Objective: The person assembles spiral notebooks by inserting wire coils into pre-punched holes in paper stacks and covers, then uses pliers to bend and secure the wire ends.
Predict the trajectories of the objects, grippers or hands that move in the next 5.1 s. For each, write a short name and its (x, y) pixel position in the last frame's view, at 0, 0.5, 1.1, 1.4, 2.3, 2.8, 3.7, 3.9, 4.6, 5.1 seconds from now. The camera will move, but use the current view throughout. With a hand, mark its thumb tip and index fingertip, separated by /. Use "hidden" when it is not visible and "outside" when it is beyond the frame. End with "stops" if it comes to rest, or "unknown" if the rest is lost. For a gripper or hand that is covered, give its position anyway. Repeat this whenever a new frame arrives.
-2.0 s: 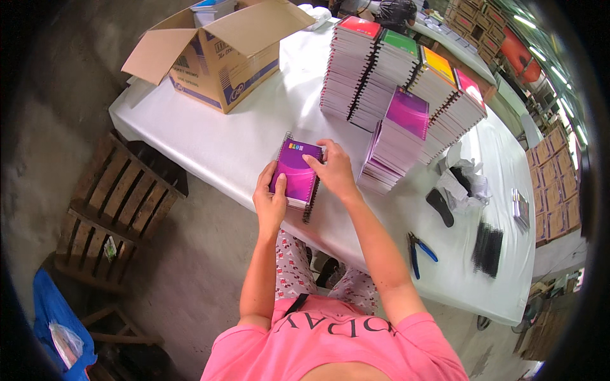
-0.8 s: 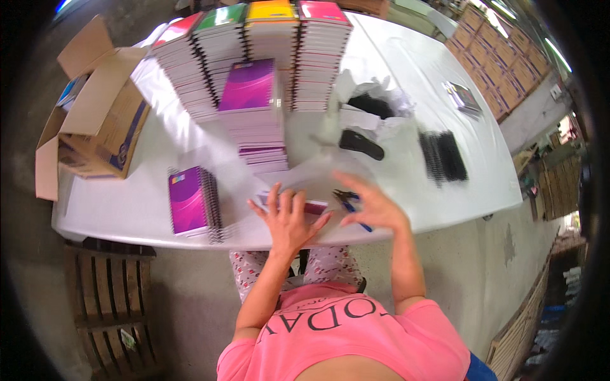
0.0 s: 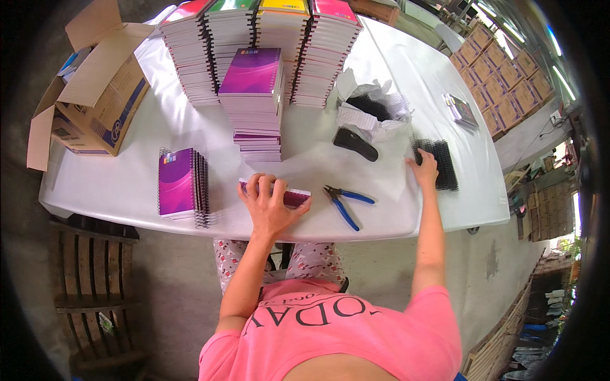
purple notebook with punched holes: (276, 194) (279, 193) (279, 194) (281, 192) (281, 192) (280, 194) (271, 208) (271, 208) (283, 194) (283, 196)
black spiral wire coil: hidden (433, 161) (330, 193) (332, 195) (333, 197) (331, 195) (325, 219) (325, 221) (329, 195) (332, 196)
left hand: (305, 196)/(285, 187) (305, 198)/(287, 188) (307, 199)/(285, 191) (310, 200)/(287, 190) (310, 199)/(287, 189) (310, 201)/(288, 191) (303, 219)/(285, 218) (307, 220)/(282, 214) (310, 203)/(290, 190) (305, 201)/(294, 198)
right hand: (411, 160)/(420, 152) (436, 154)/(434, 136) (318, 194)/(313, 184) (321, 199)/(314, 190) (324, 200)/(318, 190) (322, 198)/(315, 190) (320, 224)/(308, 216) (322, 225)/(308, 219) (327, 195)/(318, 190) (331, 197)/(318, 190)

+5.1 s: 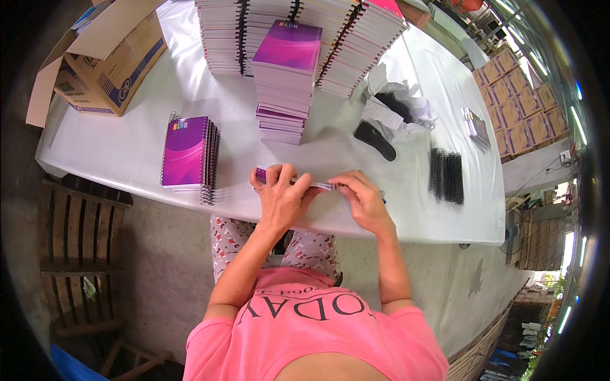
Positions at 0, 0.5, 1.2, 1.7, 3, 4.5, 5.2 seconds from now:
black spiral wire coil: (347, 190) (346, 190) (346, 190) (355, 189) (351, 208) (340, 191) (329, 184)
black sole-shaped rubber pad: (375, 140) (375, 140) (375, 140) (375, 140) (352, 198) (346, 178) (321, 169)
left hand: (318, 190)/(307, 185) (315, 188)/(304, 180) (319, 188)/(307, 180) (315, 186)/(307, 180) (321, 196)/(299, 182) (315, 187)/(290, 161) (311, 183)/(278, 142)
right hand: (345, 190)/(333, 182) (334, 193)/(332, 185) (334, 196)/(336, 180) (324, 188)/(328, 181) (341, 188)/(334, 183) (332, 174)/(321, 161) (315, 172)/(305, 161)

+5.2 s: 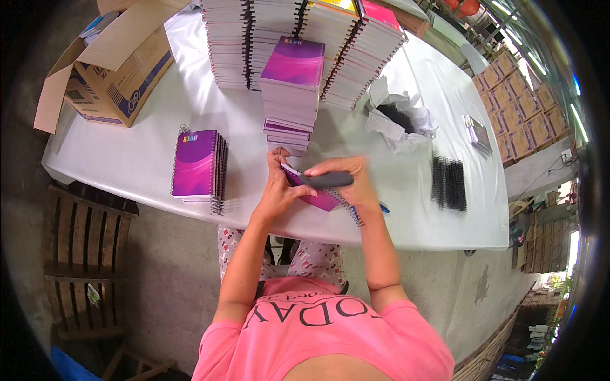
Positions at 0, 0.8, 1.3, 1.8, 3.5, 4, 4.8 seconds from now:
purple notebook with punched holes: (311, 190) (314, 191) (312, 186) (305, 199) (303, 205) (312, 204) (313, 204)
black spiral wire coil: (335, 194) (327, 188) (323, 179) (323, 213) (321, 203) (332, 203) (333, 204)
black sole-shaped rubber pad: (327, 180) (360, 158) (367, 158) stops
left hand: (317, 194)/(285, 154) (298, 184)/(293, 176) (294, 183)/(288, 171) (292, 221)/(285, 228) (299, 207)/(287, 190) (299, 205)/(298, 193) (302, 203)/(298, 193)
right hand: (321, 183)/(311, 172) (355, 172)/(354, 156) (357, 176)/(355, 175) (350, 214)/(348, 195) (350, 214)/(356, 206) (350, 208)/(358, 200) (351, 217)/(357, 205)

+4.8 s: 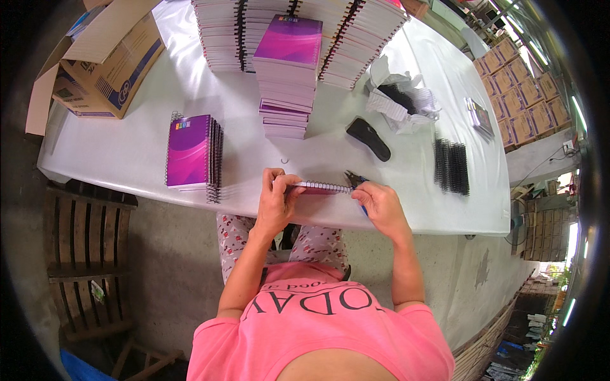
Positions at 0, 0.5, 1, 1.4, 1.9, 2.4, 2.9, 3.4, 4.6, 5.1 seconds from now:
black spiral wire coil: (334, 188) (336, 191) (341, 192) (344, 193) (347, 189) (348, 193) (349, 193) (351, 195) (356, 200) (359, 200)
right hand: (352, 201)/(359, 188) (353, 205)/(360, 190) (357, 195)/(363, 191) (356, 200)/(363, 186) (359, 203)/(360, 186) (354, 199)/(360, 191) (355, 202)/(360, 190) (352, 209)/(360, 201) (351, 206)/(359, 197) (353, 204)/(359, 195)

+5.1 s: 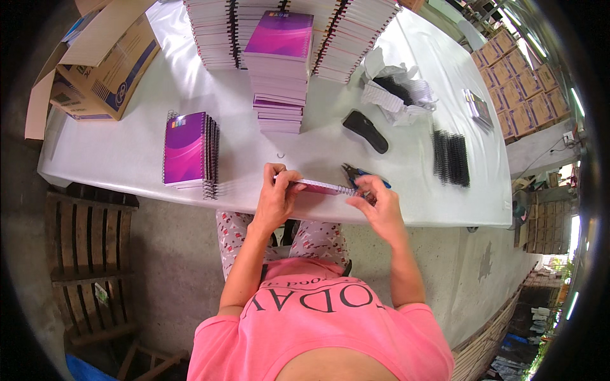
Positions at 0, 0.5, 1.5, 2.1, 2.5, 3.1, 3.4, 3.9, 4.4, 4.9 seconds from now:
purple notebook with punched holes: (310, 186) (310, 185) (313, 187) (314, 186) (315, 186) (311, 184) (320, 196) (324, 192) (329, 170) (304, 175)
black spiral wire coil: (356, 193) (360, 196) (367, 199) (370, 195) (376, 197) (352, 215) (363, 228) (363, 223) (363, 215) (362, 206)
left hand: (302, 185)/(298, 175) (302, 185)/(298, 175) (303, 184)/(298, 175) (303, 185)/(299, 174) (303, 184)/(299, 175) (308, 186)/(302, 171) (310, 185)/(300, 175) (295, 185)/(280, 165) (295, 181)/(285, 166) (285, 171)/(298, 158)
right hand: (350, 197)/(357, 188) (350, 200)/(360, 193) (351, 206)/(358, 194) (355, 192)/(360, 181) (355, 196)/(365, 181) (337, 205)/(346, 179) (345, 196)/(343, 184) (354, 192)/(351, 185) (349, 207)/(354, 188) (347, 215)/(349, 192)

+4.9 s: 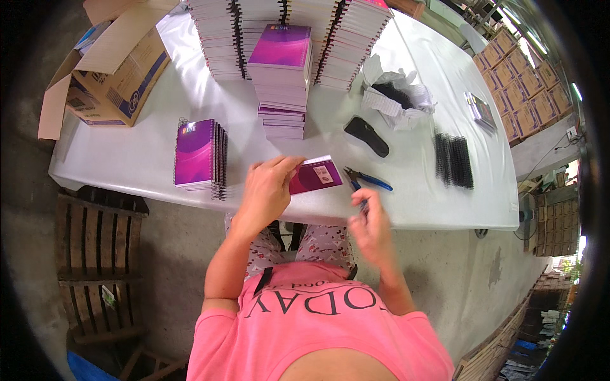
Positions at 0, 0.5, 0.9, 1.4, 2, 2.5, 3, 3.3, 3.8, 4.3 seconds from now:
purple notebook with punched holes: (307, 177) (301, 190) (296, 187) (294, 198) (295, 200) (302, 189) (302, 193) (302, 193) (302, 195) (303, 190)
black spiral wire coil: (363, 207) (375, 198) (359, 188) (353, 193) (355, 219) (350, 197) (361, 195) stops
left hand: (289, 174)/(301, 161) (306, 195)/(311, 179) (314, 196)/(306, 180) (317, 202)/(303, 198) (303, 208)/(307, 212) (326, 201)/(314, 189) (336, 199)/(320, 185) (337, 198)/(320, 187) stops
right hand: (349, 216)/(351, 193) (357, 195)/(354, 183) (347, 192)/(345, 179) (343, 198)/(340, 184) (346, 220)/(340, 209) (341, 201)/(340, 192) (347, 198)/(345, 185) (348, 196)/(345, 185) (349, 203)/(347, 187) (352, 201)/(346, 192)

